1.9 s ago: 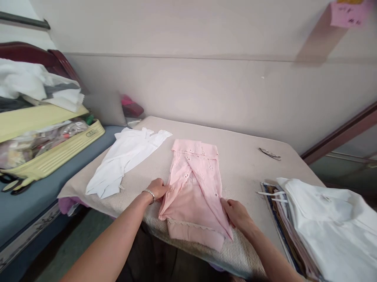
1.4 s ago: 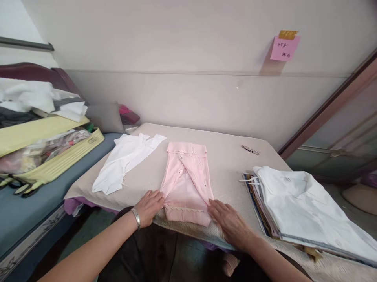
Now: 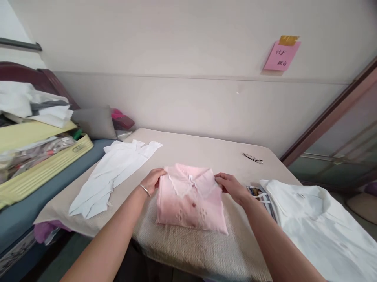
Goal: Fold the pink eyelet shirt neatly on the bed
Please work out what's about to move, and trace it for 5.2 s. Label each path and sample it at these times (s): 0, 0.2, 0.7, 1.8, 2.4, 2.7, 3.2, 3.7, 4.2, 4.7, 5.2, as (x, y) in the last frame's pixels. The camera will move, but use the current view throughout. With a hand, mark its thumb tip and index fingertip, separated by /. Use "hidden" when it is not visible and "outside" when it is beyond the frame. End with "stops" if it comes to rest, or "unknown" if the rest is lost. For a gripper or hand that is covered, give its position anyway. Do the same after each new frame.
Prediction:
left hand: (169, 175)/(166, 178) (172, 174)/(167, 180) (166, 174)/(165, 178) (163, 176)/(164, 177) (165, 179)/(164, 178) (167, 180)/(165, 180) (167, 182)/(165, 182) (162, 175)/(163, 177) (167, 174)/(166, 177) (183, 181)/(181, 174) (184, 185)/(179, 174)
right hand: (215, 180)/(216, 184) (210, 180)/(212, 181) (210, 183)/(210, 183) (214, 186)/(214, 191) stops

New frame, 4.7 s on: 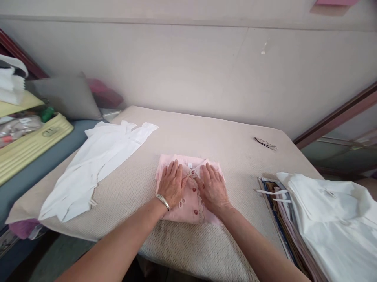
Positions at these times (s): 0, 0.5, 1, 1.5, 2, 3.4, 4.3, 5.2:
left hand: (183, 175)/(179, 165) (183, 178)/(178, 164) (183, 178)/(178, 164) (184, 178)/(178, 164) (184, 178)/(178, 164) (174, 170)/(172, 162) (162, 210)/(158, 205) (158, 201)/(155, 202)
right hand: (200, 176)/(205, 166) (234, 190)/(234, 193) (225, 201)/(230, 205) (223, 191)/(228, 203) (225, 190)/(230, 203) (222, 197)/(227, 199) (211, 203)/(215, 203) (225, 216)/(234, 214)

